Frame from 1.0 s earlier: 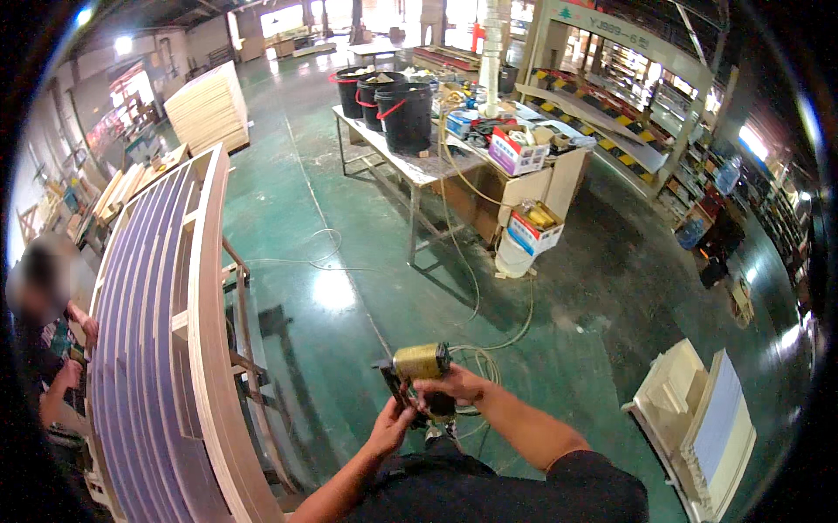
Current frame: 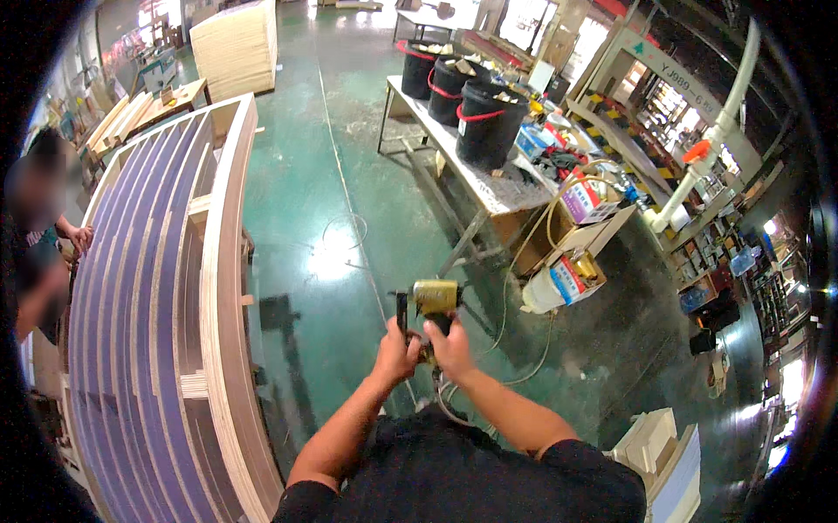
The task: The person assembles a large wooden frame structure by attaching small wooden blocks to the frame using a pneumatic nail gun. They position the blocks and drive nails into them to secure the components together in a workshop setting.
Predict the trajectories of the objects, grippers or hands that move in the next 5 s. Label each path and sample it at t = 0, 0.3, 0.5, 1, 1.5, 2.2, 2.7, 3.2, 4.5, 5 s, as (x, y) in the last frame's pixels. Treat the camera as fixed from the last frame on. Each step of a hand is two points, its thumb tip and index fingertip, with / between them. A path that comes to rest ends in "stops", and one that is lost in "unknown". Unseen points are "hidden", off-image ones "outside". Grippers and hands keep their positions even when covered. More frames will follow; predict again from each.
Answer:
yellow pneumatic nail gun: (431, 305) (445, 253) (448, 216) (436, 158) (445, 137) (443, 106) (461, 100) (444, 106) (343, 229) (275, 252)
left hand: (418, 336)/(404, 322) (441, 294)/(410, 270) (462, 276)/(437, 227) (458, 186)/(446, 164) (451, 162)/(453, 150) (427, 99)/(434, 93) (449, 96)/(447, 88) (432, 104)/(423, 100) (196, 398)/(187, 411) (206, 403)/(199, 412)
right hand: (429, 323)/(434, 311) (450, 257)/(439, 263) (452, 225)/(434, 230) (440, 175)/(428, 179) (451, 154)/(441, 159) (442, 120)/(438, 130) (456, 114)/(453, 123) (446, 110)/(444, 112) (351, 237)/(351, 233) (286, 254)/(282, 255)

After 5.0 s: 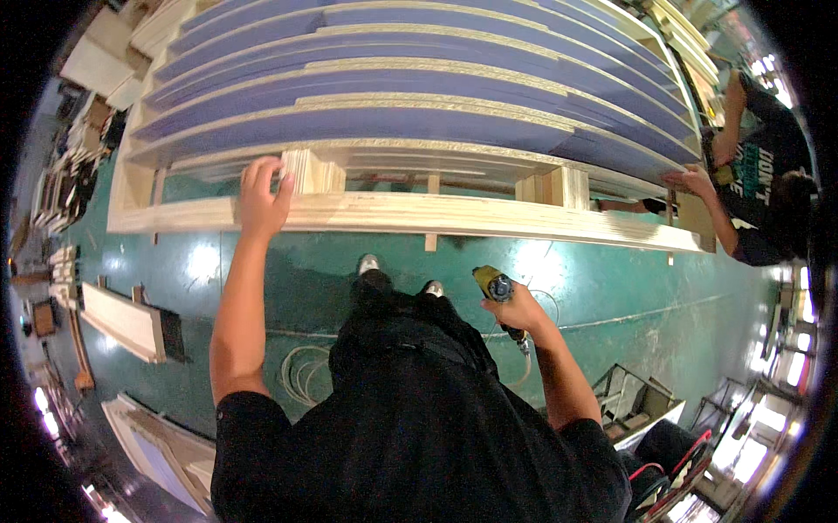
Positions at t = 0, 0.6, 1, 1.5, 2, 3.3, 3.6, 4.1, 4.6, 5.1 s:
yellow pneumatic nail gun: (495, 286) (443, 178) (357, 89) (347, 89) (343, 92) (598, 243) (597, 234) (594, 232) (596, 233) (580, 227)
long purple-faced chipboard panel: (419, 78) (419, 78) (419, 78) (419, 78) (419, 78) (494, 75) (503, 73) (515, 89) (506, 88) (493, 83)
left hand: (289, 178)/(281, 165) (305, 120)/(304, 100) (315, 126)/(318, 114) (316, 127)/(319, 114) (315, 128)/(317, 117) (403, 74)/(390, 76) (390, 69)/(373, 73) (396, 88)/(387, 72) (391, 89)/(394, 68) (386, 91)/(387, 71)
right hand: (484, 305)/(490, 292) (446, 209)/(446, 153) (363, 111)/(363, 77) (351, 108)/(359, 84) (351, 105)/(357, 92) (614, 263)/(592, 231) (611, 257)/(592, 221) (610, 254)/(593, 220) (609, 257)/(592, 223) (587, 251)/(580, 218)

